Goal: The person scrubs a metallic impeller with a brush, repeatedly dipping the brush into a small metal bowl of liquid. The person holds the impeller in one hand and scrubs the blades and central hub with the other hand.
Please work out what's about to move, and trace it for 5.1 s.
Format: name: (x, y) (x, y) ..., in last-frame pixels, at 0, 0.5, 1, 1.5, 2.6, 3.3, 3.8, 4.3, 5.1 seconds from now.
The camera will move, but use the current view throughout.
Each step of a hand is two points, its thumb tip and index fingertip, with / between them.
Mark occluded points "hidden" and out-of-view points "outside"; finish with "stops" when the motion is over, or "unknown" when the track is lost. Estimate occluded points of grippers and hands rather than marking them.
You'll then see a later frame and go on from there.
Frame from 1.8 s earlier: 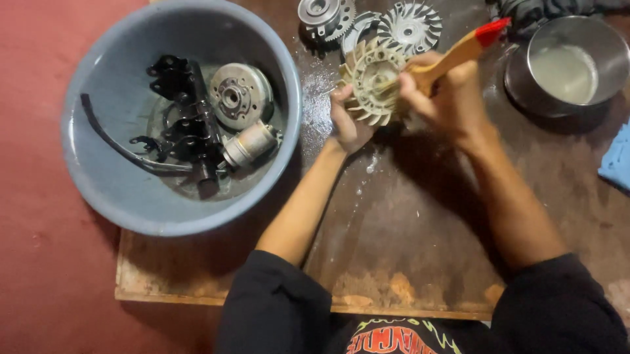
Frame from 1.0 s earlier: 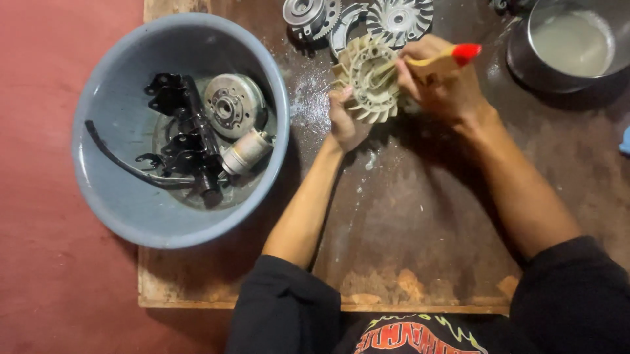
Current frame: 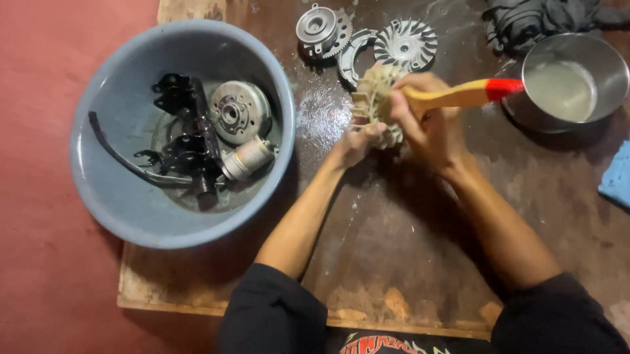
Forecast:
beige finned impeller: (379, 103) (395, 118) (393, 126) (396, 111) (397, 120) (392, 112) (394, 110) (401, 116) (393, 118)
wooden paintbrush with red tip: (448, 97) (458, 78) (406, 94) (448, 89) (447, 86) (595, 69) outside (502, 61) (420, 82)
left hand: (379, 129)/(387, 118) (400, 153)/(399, 90) (407, 148)/(404, 106) (413, 142)/(398, 83) (411, 136)/(411, 88) (378, 116)/(399, 117) (385, 116)/(400, 121) (397, 132)/(399, 123) (402, 131)/(403, 109)
right hand: (397, 98)/(401, 92) (403, 74)/(407, 70) (374, 109)/(382, 99) (393, 93)/(397, 98) (388, 109)/(394, 97) (554, 81)/(577, 80) (600, 57)/(618, 59) (462, 66)/(456, 67) (398, 81)/(406, 80)

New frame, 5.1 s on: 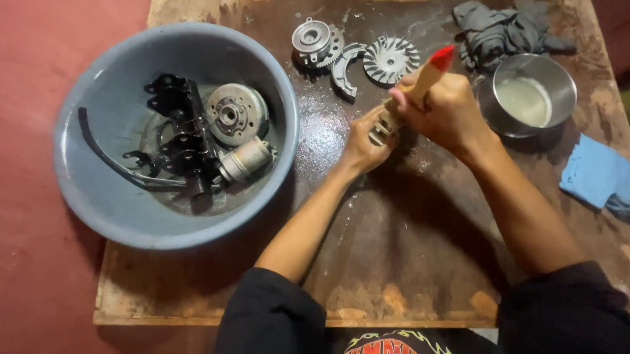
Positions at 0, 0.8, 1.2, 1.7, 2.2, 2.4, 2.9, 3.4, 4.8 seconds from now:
beige finned impeller: (386, 124) (386, 118) (387, 112) (395, 107) (388, 111) (387, 108) (381, 116) (379, 121) (385, 114)
wooden paintbrush with red tip: (421, 85) (413, 85) (412, 81) (477, 29) (449, 49) (468, 39) (450, 63) (407, 69) (542, 83)
left hand: (395, 136)/(396, 116) (394, 127)/(396, 106) (392, 125)/(394, 109) (392, 132)/(394, 106) (388, 134)/(391, 107) (384, 132)/(388, 113) (386, 130)/(392, 105) (389, 129)/(393, 110) (378, 114)/(375, 100)
right hand: (402, 83)/(408, 83) (394, 77)/(405, 85) (396, 93)/(409, 91) (460, 27)/(453, 28) (420, 58)/(422, 56) (450, 35)/(446, 42) (411, 70)/(414, 78) (388, 80)/(395, 85) (522, 87)/(529, 89)

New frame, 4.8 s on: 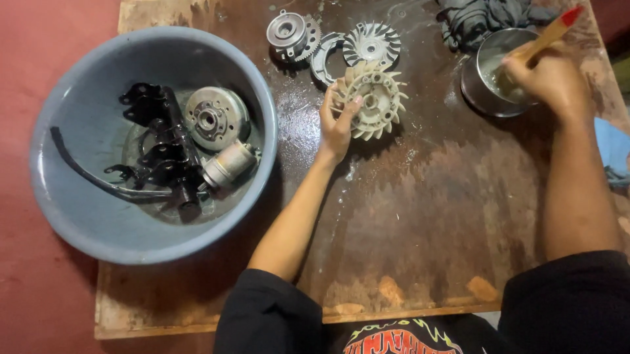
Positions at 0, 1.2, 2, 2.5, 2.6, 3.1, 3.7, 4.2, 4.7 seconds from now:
beige finned impeller: (368, 100) (368, 101) (366, 109) (370, 106) (368, 107) (368, 108) (367, 110) (361, 101) (382, 113)
wooden paintbrush with red tip: (531, 50) (572, 45) (589, 40) (450, 47) (461, 48) (459, 51) (463, 55) (460, 48) (472, 39)
left hand: (360, 101)/(357, 86) (353, 96)/(360, 87) (360, 101)/(354, 78) (361, 99)/(354, 76) (362, 99)/(354, 76) (365, 101)/(356, 82) (360, 100)/(354, 81) (350, 95)/(352, 88) (376, 112)/(372, 96)
right hand: (510, 57)/(518, 58) (561, 34)/(563, 32) (571, 33)/(574, 32) (409, 67)/(426, 48) (411, 69)/(428, 50) (411, 73)/(426, 62) (429, 67)/(439, 52) (419, 63)/(429, 61) (427, 55)/(434, 47)

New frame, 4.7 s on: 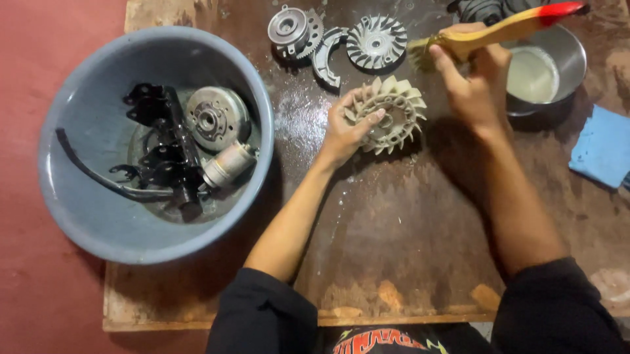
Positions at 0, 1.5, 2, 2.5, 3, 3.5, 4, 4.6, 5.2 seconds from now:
beige finned impeller: (387, 115) (375, 121) (375, 120) (372, 99) (375, 96) (372, 94) (369, 95) (376, 100) (375, 101)
wooden paintbrush with red tip: (482, 38) (463, 64) (476, 56) (391, 136) (377, 135) (367, 146) (580, 36) (556, 42) (564, 41)
left hand: (380, 114)/(377, 97) (365, 111)/(371, 100) (364, 111)/(368, 99) (353, 95)/(352, 86) (341, 98)/(353, 93) (339, 93)/(349, 92) (359, 93)/(351, 81) (365, 99)/(358, 87) (365, 99)/(358, 83)
right hand: (434, 56)/(441, 47) (426, 78)/(426, 69) (427, 79)/(431, 69) (375, 131)/(371, 116) (357, 126)/(355, 116) (359, 127)/(353, 117) (564, 38)/(568, 42) (537, 48)/(548, 49) (535, 55)/(551, 59)

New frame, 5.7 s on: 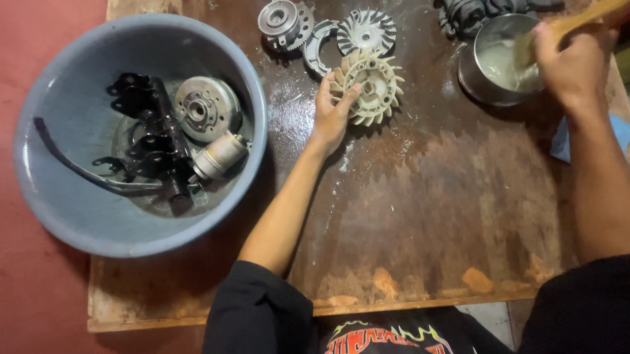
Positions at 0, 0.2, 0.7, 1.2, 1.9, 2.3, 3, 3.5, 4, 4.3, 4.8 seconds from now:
beige finned impeller: (367, 88) (364, 86) (366, 89) (363, 91) (360, 85) (353, 86) (351, 91) (348, 92) (351, 87) (354, 85) (355, 78)
wooden paintbrush with red tip: (568, 27) (571, 27) (477, 72) (411, 63) (410, 56) (398, 92) (391, 75) (360, 85) (384, 68) (388, 78) (375, 97)
left hand: (359, 85)/(349, 73) (357, 85)/(349, 74) (351, 83)/(353, 78) (346, 83)/(347, 81) (339, 83)/(339, 82) (333, 81)/(334, 78) (334, 81)/(336, 83) (329, 80)/(341, 84) (331, 75)/(343, 73) (325, 75)/(336, 76) (333, 85)/(340, 86)
right hand: (550, 29)/(558, 32) (553, 38)/(551, 33) (445, 60)/(446, 54) (381, 73)/(380, 63) (385, 56)/(382, 44) (372, 89)/(371, 82) (362, 70)/(362, 63) (348, 84)/(346, 79) (357, 66)/(359, 68) (366, 86)/(369, 85) (344, 92)/(348, 84)

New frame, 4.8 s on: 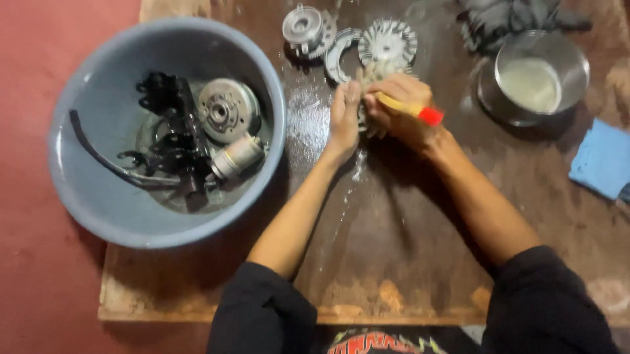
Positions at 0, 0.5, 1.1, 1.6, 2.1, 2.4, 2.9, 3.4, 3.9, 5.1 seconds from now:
beige finned impeller: (379, 84) (376, 107) (386, 85) (380, 90) (373, 91) (375, 90) (374, 99) (369, 94) (374, 93) (373, 104)
wooden paintbrush with red tip: (399, 104) (395, 86) (467, 35) (459, 18) (484, 4) (469, 15) (452, 18) (463, 18) (453, 23) (488, 79)
left hand: (357, 90)/(363, 91) (350, 88)/(359, 87) (388, 99)/(370, 77) (385, 109)/(378, 85) (377, 109)/(367, 84) (374, 111)/(366, 89) (372, 114)/(368, 93) (361, 113)/(358, 96) (363, 113)/(359, 101) (360, 97)/(362, 89)
right hand: (368, 98)/(372, 90) (384, 90)/(378, 72) (434, 38)/(434, 39) (432, 22)/(429, 21) (430, 26)/(429, 31) (419, 42)/(425, 55) (418, 39)/(425, 48) (422, 41)/(420, 41) (414, 47)/(418, 49) (422, 80)/(424, 72)

